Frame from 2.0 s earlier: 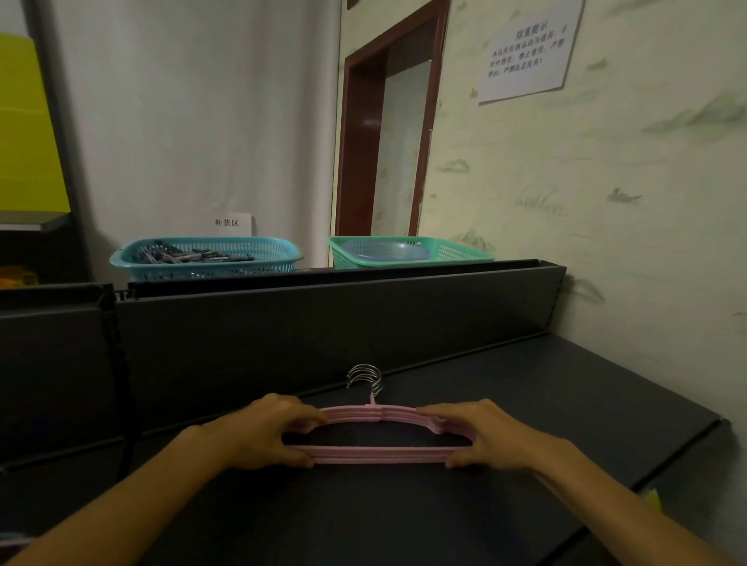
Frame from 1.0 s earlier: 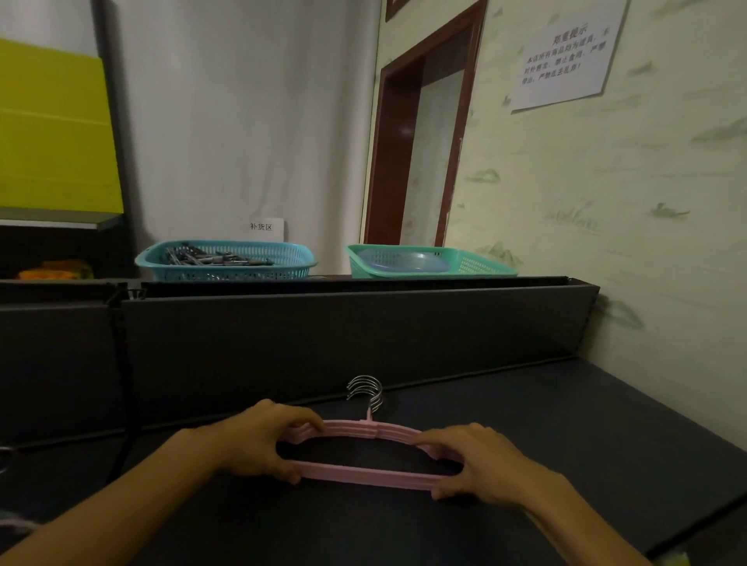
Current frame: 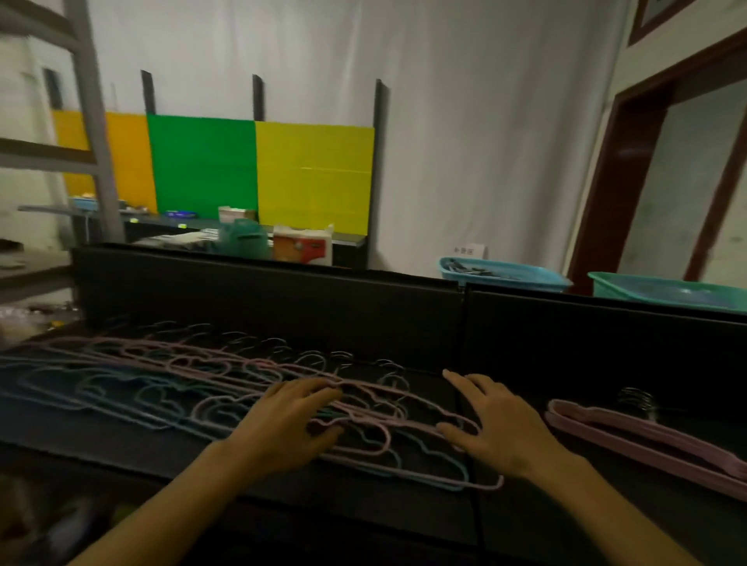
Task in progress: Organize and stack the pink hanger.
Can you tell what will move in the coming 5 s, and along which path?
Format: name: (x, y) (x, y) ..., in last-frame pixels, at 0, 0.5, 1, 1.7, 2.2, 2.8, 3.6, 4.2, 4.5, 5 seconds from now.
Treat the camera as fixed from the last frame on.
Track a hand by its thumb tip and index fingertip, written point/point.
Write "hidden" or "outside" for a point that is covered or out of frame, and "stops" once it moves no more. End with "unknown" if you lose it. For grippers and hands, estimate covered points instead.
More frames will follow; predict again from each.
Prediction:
pink hanger: (292, 426) (292, 426) (286, 421) (384, 421) (529, 491) (585, 563) outside outside outside outside
pink hanger: (391, 449) (391, 449) (391, 449) (391, 449) (375, 444) (377, 473) (614, 483) (674, 465) (655, 444) (648, 440)
left hand: (343, 430)/(348, 388) (79, 491)/(128, 424) (126, 446)/(150, 406) (277, 403)/(293, 370) (372, 474)/(393, 413) (385, 518)/(404, 431) (665, 529)/(662, 459) (717, 495)/(725, 440) (692, 468)/(697, 418) (680, 459)/(678, 408)
right hand: (434, 423)/(443, 361) (268, 450)/(299, 391) (262, 446)/(288, 379) (364, 442)/(376, 376) (506, 520)/(521, 436) outside/(574, 488) outside outside outside outside

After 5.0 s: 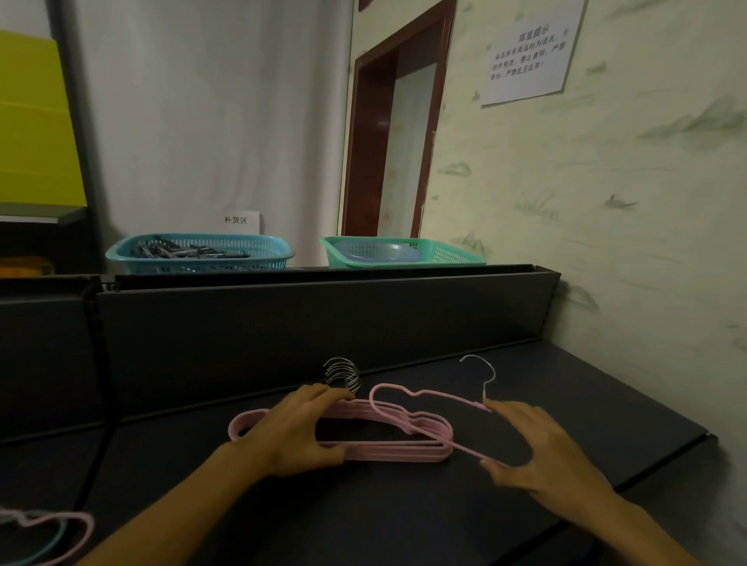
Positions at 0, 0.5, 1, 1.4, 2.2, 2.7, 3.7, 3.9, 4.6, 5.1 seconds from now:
pink hanger: (476, 434) (463, 438) (374, 422) (342, 421) hidden hidden hidden hidden hidden hidden
pink hanger: (41, 531) (41, 531) (41, 531) (41, 531) (41, 531) (41, 531) (41, 531) (41, 531) (39, 507) (107, 482)
left hand: (355, 447)/(359, 385) (351, 447)/(352, 373) (305, 445)/(312, 373) (298, 443)/(310, 391) (290, 451)/(300, 408) (289, 450)/(301, 408) outside outside outside outside
right hand: (476, 465)/(479, 394) (462, 475)/(462, 400) (369, 444)/(368, 380) (340, 447)/(340, 388) (383, 460)/(390, 414) (383, 460)/(389, 411) outside/(92, 496) outside outside outside

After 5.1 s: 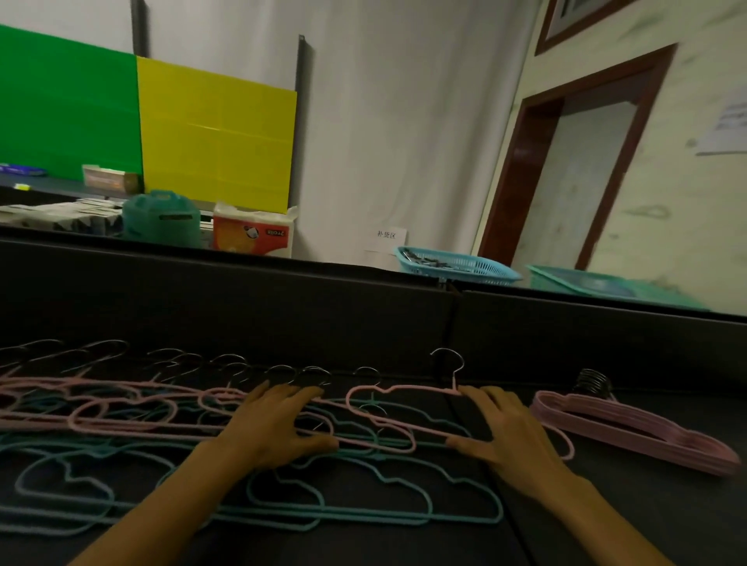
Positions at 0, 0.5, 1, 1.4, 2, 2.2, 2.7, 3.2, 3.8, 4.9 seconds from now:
stack of pink hangers: (630, 429) (630, 429) (630, 429) (630, 429) (630, 429) (630, 429) (630, 429) (630, 429) (630, 429) (596, 428)
pink hanger: (455, 418) (497, 418) (619, 398) (737, 421) outside outside outside outside (629, 421) hidden
pink hanger: (306, 418) (328, 413) (473, 398) (586, 417) (626, 417) (625, 417) (629, 419) hidden hidden hidden
left hand: (338, 441)/(324, 384) (372, 442)/(353, 376) (546, 434)/(493, 362) (676, 452)/(606, 388) (712, 446)/(646, 394) (704, 445)/(648, 395) (707, 446)/(652, 398) (699, 445)/(645, 392) (628, 428)/(590, 380) (594, 431)/(578, 398)
right hand: (454, 439)/(458, 381) (502, 442)/(504, 380) (668, 429)/(627, 357) outside/(745, 388) outside outside outside outside (660, 435)/(639, 393) (677, 458)/(668, 429)

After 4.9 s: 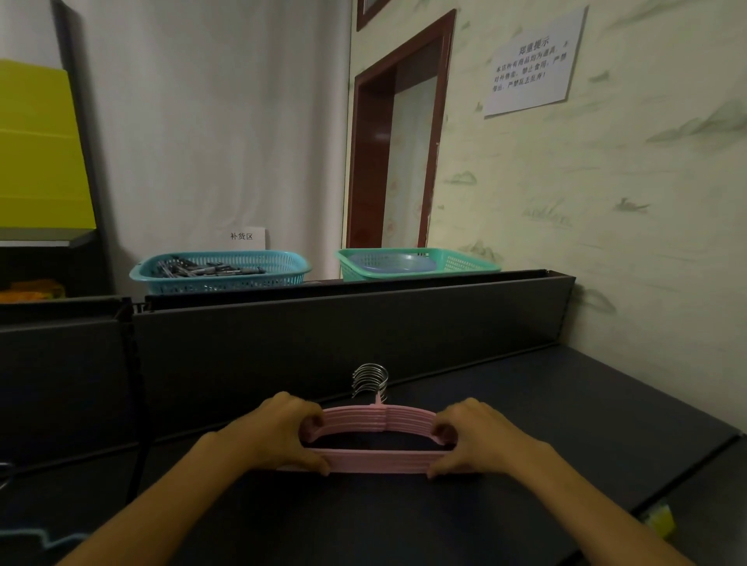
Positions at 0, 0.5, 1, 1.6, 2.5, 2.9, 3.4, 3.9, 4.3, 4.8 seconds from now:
stack of pink hangers: (377, 439) (371, 438) (367, 416) stops
pink hanger: hidden hidden hidden outside outside outside outside outside (121, 521) (368, 427)
pink hanger: hidden hidden hidden hidden hidden outside outside outside outside (136, 498)
left hand: (330, 467)/(331, 418) (328, 465)/(329, 419) (314, 467)/(304, 408) outside unknown
right hand: (424, 470)/(427, 428) (420, 470)/(417, 414) (405, 465)/(397, 385) (59, 558)/(87, 457) outside outside outside outside outside/(118, 454) (359, 466)/(367, 370)

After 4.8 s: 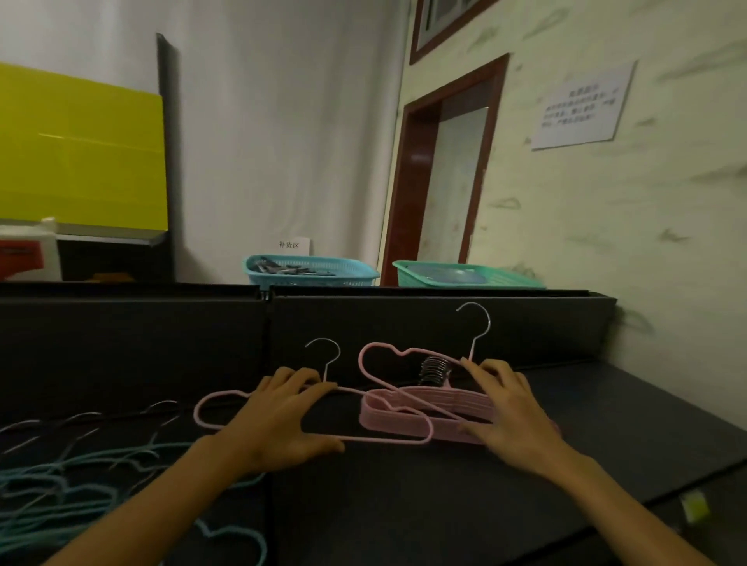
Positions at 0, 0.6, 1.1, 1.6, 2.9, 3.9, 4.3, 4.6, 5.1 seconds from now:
pink hanger: (461, 392) (555, 375) (553, 378) (506, 407) hidden hidden hidden hidden hidden
pink hanger: (315, 415) (458, 400) (465, 403) hidden hidden hidden hidden hidden hidden
left hand: (344, 446)/(342, 376) (486, 425)/(460, 373) (493, 425)/(464, 376) (444, 421)/(412, 368) (422, 422)/(414, 392) (420, 425)/(414, 400) stops
right hand: (453, 421)/(461, 349) (546, 401)/(556, 339) (551, 405)/(556, 344) (515, 429)/(501, 374) (494, 435)/(489, 396) (498, 437)/(486, 402) stops

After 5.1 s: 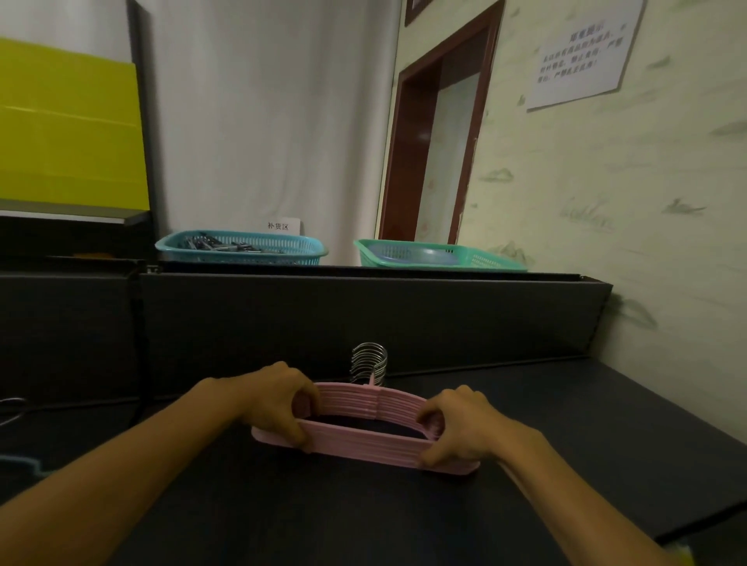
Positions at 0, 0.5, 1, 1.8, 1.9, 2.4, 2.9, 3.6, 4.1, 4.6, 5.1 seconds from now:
pink hanger: hidden hidden outside outside outside outside outside outside outside (395, 359) (489, 361)
pink hanger: hidden hidden outside outside outside outside outside outside outside (202, 420) (345, 410)
left hand: (312, 440)/(327, 407) (263, 426)/(268, 365) outside unknown
right hand: (416, 460)/(411, 409) (335, 418)/(346, 349) outside/(16, 355) outside outside outside outside outside outside (374, 401)/(401, 319) (480, 397)/(497, 326)

